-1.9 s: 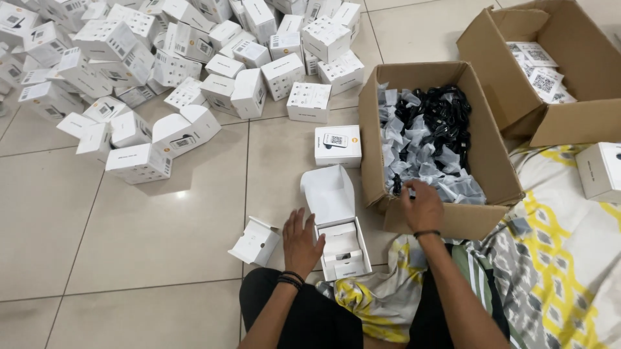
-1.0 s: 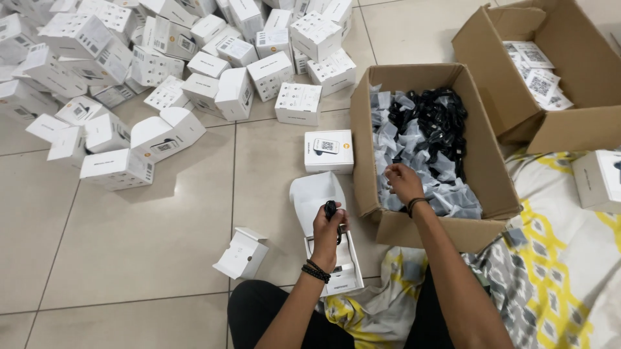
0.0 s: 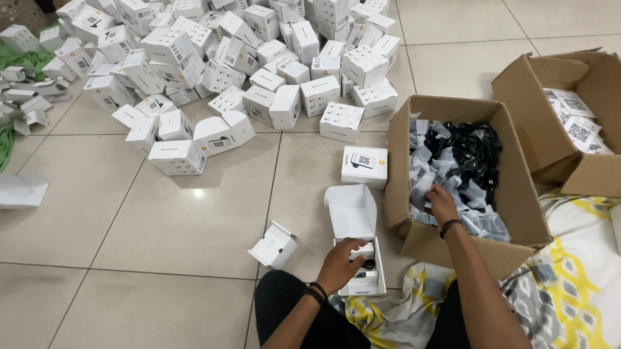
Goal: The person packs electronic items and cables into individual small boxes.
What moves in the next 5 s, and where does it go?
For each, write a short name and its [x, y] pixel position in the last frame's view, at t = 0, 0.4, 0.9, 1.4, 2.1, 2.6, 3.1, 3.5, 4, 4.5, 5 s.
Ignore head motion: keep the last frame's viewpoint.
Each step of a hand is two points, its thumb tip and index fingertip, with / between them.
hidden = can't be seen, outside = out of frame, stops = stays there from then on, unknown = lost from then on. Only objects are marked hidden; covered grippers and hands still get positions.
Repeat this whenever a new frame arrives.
white product box with QR code: [360, 265] [357, 267] [357, 267] [357, 267] [357, 261] [354, 257] [357, 257] [347, 259] [347, 259] [356, 261] [353, 254]
white cardboard insert: [274, 246] [274, 246] [274, 246] [274, 246] [274, 246] [274, 246] [274, 246] [282, 239] [318, 235] [354, 253] [352, 246]
coiled black cable: [368, 264] [341, 282] [341, 282] [341, 282] [341, 282] [341, 282] [341, 282] [341, 282] hidden hidden hidden
plastic-wrapped adapter: [423, 192] [376, 252] [362, 257] [357, 265] [361, 268] [357, 254] [360, 251] [364, 252] hidden hidden hidden
left hand: [364, 257]/[365, 243] [371, 249]/[369, 244] [354, 257]/[355, 248] [337, 238]/[337, 230] [347, 264]/[346, 249] [345, 272]/[343, 247] [349, 276]/[344, 248] [281, 259]/[262, 250] [306, 255]/[298, 238] [339, 268]/[337, 257] [343, 265]/[339, 247]
right hand: [423, 193]/[421, 193] [389, 243]/[382, 242] [365, 266]/[363, 259] [361, 277]/[359, 269] [364, 266]/[363, 270] [357, 249]/[357, 255] [360, 254]/[359, 244] [308, 237]/[309, 220] [345, 243]/[349, 230] [379, 259]/[383, 253] [376, 274]/[377, 246]

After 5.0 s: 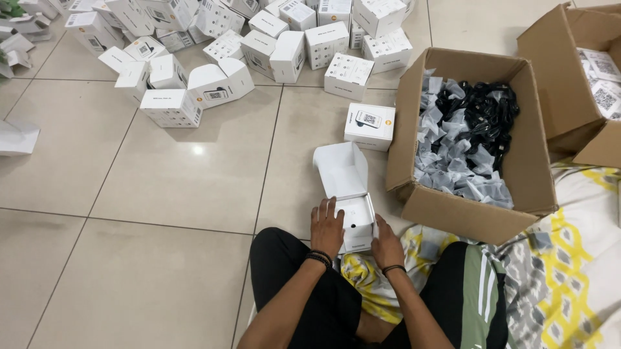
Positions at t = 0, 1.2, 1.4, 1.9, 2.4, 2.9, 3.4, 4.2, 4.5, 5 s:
white product box with QR code: [354, 221] [357, 228] [358, 229] [354, 221] [361, 233] [361, 234] [382, 240] outside [618, 213] [618, 213]
left hand: [342, 230]/[340, 212] [331, 202]/[337, 200] [337, 209]/[338, 200] [342, 232]/[335, 219] [339, 224]/[335, 216] [339, 232]/[342, 219] [367, 251]/[349, 221] [547, 236]/[561, 207] [390, 175]/[392, 158] [342, 184]/[340, 171]
right hand: [375, 240]/[379, 213] [396, 202]/[378, 202] [394, 207]/[382, 201] [367, 236]/[376, 223] [393, 223]/[393, 213] [390, 225]/[390, 219] [395, 246]/[409, 224] [597, 238]/[615, 233] [471, 191]/[472, 186] [362, 149]/[372, 121]

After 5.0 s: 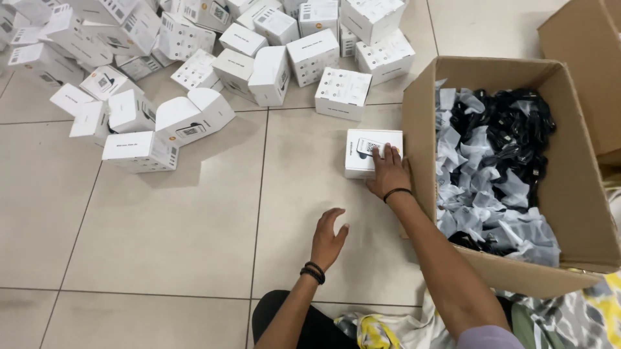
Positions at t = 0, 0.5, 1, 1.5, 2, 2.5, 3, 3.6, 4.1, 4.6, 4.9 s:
white product box with QR code: [373, 153] [358, 240] [368, 261] [371, 263] [373, 283] [376, 258] [370, 262] [378, 269] [385, 292] [379, 270] [382, 272]
left hand: [347, 226]/[343, 211] [336, 251]/[339, 240] [340, 264]/[348, 266] [349, 272]/[341, 257] [346, 275]/[334, 251] [374, 320]/[370, 282] [361, 311]/[366, 296] [372, 321]/[380, 308] [352, 247]/[337, 219] [375, 286]/[379, 260] [376, 272]/[385, 256]
right hand: [366, 180]/[373, 148] [357, 282]/[359, 257] [382, 312]/[365, 275] [374, 295]/[377, 273] [400, 285]/[397, 268] [392, 284]/[392, 280] [389, 297]/[386, 284] [377, 303]/[379, 285] [376, 310]/[374, 299] [379, 320]/[375, 308] [378, 326]/[374, 308]

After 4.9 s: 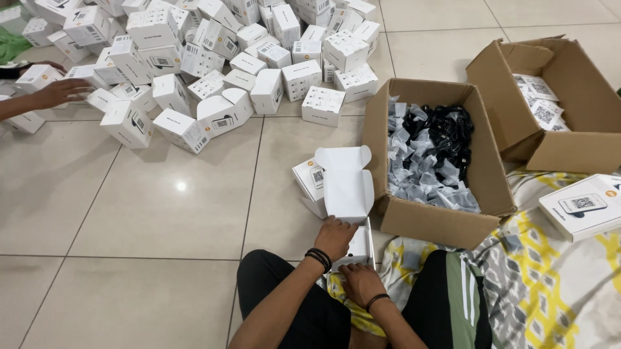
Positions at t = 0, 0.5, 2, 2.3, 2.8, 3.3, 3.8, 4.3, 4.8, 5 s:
white cardboard insert: [355, 242] [355, 243] [282, 227] stops
coiled black cable: hidden hidden [441, 142] [425, 144] [358, 200] [356, 237] [353, 239] stops
plastic-wrapped adapter: hidden hidden hidden hidden hidden [405, 136] [373, 228] [341, 249] [341, 263] [349, 251]
left hand: [345, 242]/[352, 229] [348, 253]/[353, 231] [359, 217]/[361, 213] [363, 209]/[364, 203] [363, 206]/[360, 202] [347, 251]/[354, 240] [362, 248]/[356, 227] [337, 257]/[347, 264] [339, 253]/[340, 254] [333, 245]/[330, 234]
right hand: [345, 284]/[342, 270] [344, 285]/[343, 273] [432, 161]/[429, 149] [418, 150]/[427, 151] [401, 146]/[402, 147] [408, 136]/[411, 133] [387, 213]/[381, 213] [343, 270]/[342, 261] [341, 272]/[345, 253] [349, 255]/[349, 258]

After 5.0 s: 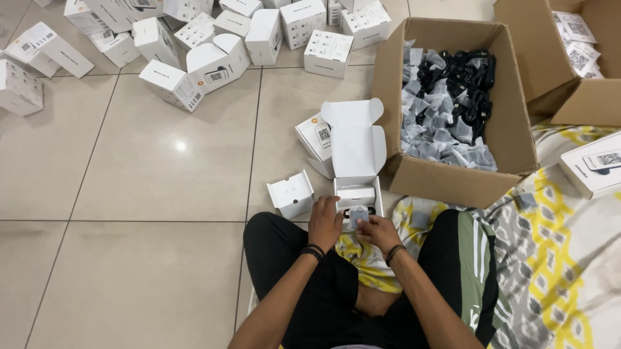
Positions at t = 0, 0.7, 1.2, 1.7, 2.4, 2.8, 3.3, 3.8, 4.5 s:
white cardboard insert: [291, 194] [291, 194] [291, 194] [291, 194] [329, 200] [356, 205] [354, 205] [355, 200] [354, 197]
plastic-wrapped adapter: [358, 216] [353, 202] [350, 201] [350, 195] hidden hidden hidden hidden hidden
left hand: [343, 212]/[340, 201] [341, 224]/[338, 195] [343, 229]/[336, 198] [338, 221]/[330, 195] [302, 213]/[299, 198] [332, 215]/[335, 203] [338, 216]/[334, 210] [345, 214]/[347, 206] [314, 167]/[323, 162]
right hand: [359, 221]/[358, 223] [355, 199]/[353, 203] [353, 195]/[353, 199] [350, 196]/[360, 185] [349, 213]/[355, 192] [375, 213]/[382, 199] [371, 216]/[378, 203] [375, 226]/[379, 197] [405, 167]/[381, 167]

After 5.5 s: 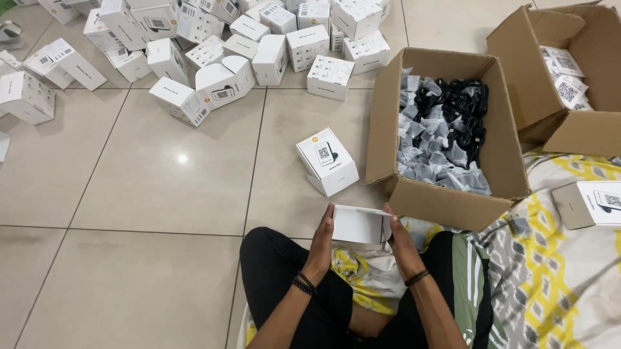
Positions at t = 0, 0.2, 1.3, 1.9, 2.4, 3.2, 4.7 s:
white product box with QR code: [361, 225] [360, 228] [396, 227] outside outside stops
white product box with QR code: [327, 162] [327, 162] [327, 162] [327, 162] [341, 153] [339, 204] [353, 224]
left hand: [330, 220]/[330, 206] [332, 219]/[331, 207] [374, 234]/[357, 205] [583, 231]/[602, 191] [365, 181]/[360, 162] [342, 242]/[339, 214] [354, 217]/[356, 204]
right hand: [396, 216]/[386, 206] [393, 215]/[386, 206] [395, 237]/[407, 211] [610, 205]/outside [407, 192]/[409, 177] [365, 226]/[367, 222] [348, 257]/[349, 252]

